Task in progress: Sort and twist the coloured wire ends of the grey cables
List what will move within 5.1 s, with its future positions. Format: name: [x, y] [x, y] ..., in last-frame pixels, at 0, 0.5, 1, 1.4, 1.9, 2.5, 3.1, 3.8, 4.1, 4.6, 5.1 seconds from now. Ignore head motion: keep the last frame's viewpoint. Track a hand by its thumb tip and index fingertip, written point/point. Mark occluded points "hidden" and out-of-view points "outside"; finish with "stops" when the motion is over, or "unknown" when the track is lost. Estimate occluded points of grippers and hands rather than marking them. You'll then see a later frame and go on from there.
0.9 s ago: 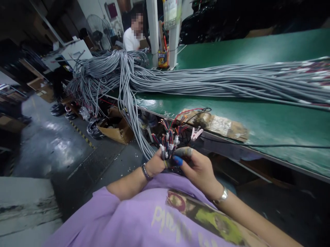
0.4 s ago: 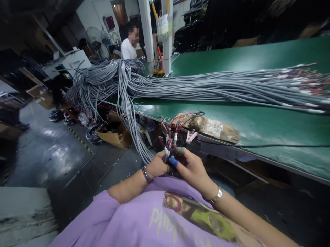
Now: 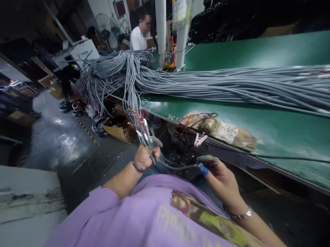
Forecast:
bunch of grey cables with coloured wire ends: [147, 139] [172, 148] [175, 148] [168, 144] [171, 146] [175, 149] [170, 147] [167, 146] [167, 145] [168, 146] [167, 142]
single grey cable with coloured wire ends: [178, 168] [187, 155] [185, 154] [184, 153] [183, 153] [183, 157] [181, 154] [184, 154] stops
left hand: [160, 145]/[159, 146] [192, 161]/[189, 156] [196, 160]/[185, 157] [188, 150]/[180, 155] [191, 157]/[181, 159] [192, 163]/[184, 165] [190, 157]/[181, 161] [188, 154]/[179, 159] [187, 152]/[178, 159] [189, 153]/[179, 159] [188, 151]/[178, 155]
right hand: [199, 165]/[198, 160] [188, 155]/[184, 158] [188, 152]/[191, 154] [188, 154]/[190, 160] [186, 150]/[187, 154] [185, 154]/[188, 158] [184, 150]/[186, 154] [189, 150]/[187, 154] [188, 152]/[187, 156] [185, 150]/[185, 154] [196, 149]/[190, 153]

